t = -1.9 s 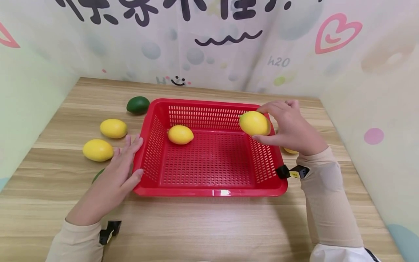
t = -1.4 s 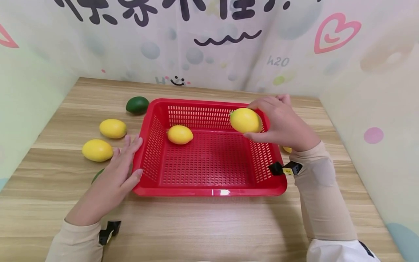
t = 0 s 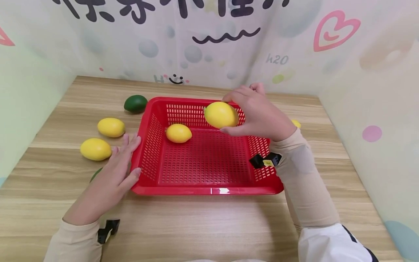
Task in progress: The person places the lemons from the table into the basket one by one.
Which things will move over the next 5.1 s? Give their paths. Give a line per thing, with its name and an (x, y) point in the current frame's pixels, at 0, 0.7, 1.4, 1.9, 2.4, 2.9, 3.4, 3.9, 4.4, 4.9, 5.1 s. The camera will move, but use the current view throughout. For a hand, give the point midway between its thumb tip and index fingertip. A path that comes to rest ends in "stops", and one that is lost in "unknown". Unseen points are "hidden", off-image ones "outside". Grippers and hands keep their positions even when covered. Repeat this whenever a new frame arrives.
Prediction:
yellow lemon: (221, 115) (212, 117) (206, 120) (201, 126) (200, 128) (197, 134) (195, 139) (193, 143) (192, 144) (194, 146) (195, 146)
right hand: (221, 118) (212, 120) (207, 122) (202, 128) (201, 130) (198, 135) (196, 142) (194, 145) (193, 146) (194, 148) (196, 148)

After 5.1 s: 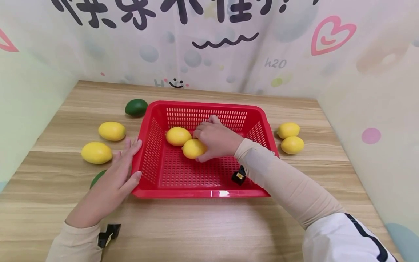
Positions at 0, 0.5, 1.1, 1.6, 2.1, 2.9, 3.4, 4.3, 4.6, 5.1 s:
yellow lemon: (195, 148) (195, 146) (193, 145) (190, 146) (189, 146) stops
right hand: (195, 151) (196, 149) (193, 148) (191, 148) (189, 148) (187, 148) (186, 148) (191, 132) (195, 126) (205, 118)

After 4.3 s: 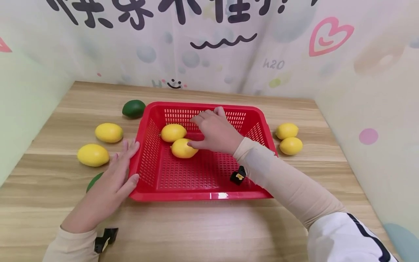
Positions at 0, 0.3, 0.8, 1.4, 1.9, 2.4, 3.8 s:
right hand: (190, 134) (193, 127) (204, 119) (218, 114) (234, 111) (252, 111) (276, 129)

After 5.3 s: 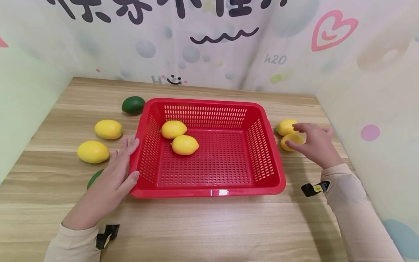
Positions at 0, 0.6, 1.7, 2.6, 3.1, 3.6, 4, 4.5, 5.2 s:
yellow lemon: (291, 143) (291, 143) (290, 143) (290, 142) (290, 139) (291, 134) (295, 128) (295, 122) (291, 115)
right hand: (288, 135) (290, 138) (292, 145) (293, 145) (293, 142) (294, 136) (297, 131) (296, 126) (291, 119)

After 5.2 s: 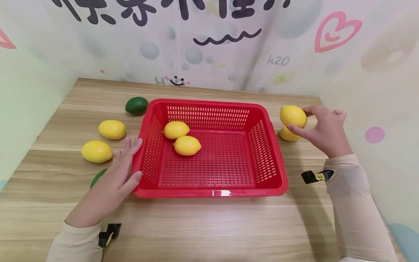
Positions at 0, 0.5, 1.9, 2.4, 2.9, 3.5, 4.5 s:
yellow lemon: (293, 116) (289, 111) (270, 99) (261, 98) (253, 98) (241, 101) (216, 112)
right hand: (294, 120) (288, 114) (271, 102) (261, 101) (252, 101) (241, 104) (218, 115)

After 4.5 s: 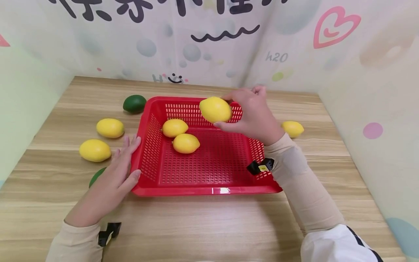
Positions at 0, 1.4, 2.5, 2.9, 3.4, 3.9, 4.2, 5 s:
yellow lemon: (215, 110) (191, 140) (185, 149) (186, 153) (187, 157) (187, 159) (189, 161) (185, 164)
right hand: (217, 113) (194, 142) (188, 150) (188, 155) (187, 158) (188, 159) (190, 162) (188, 164)

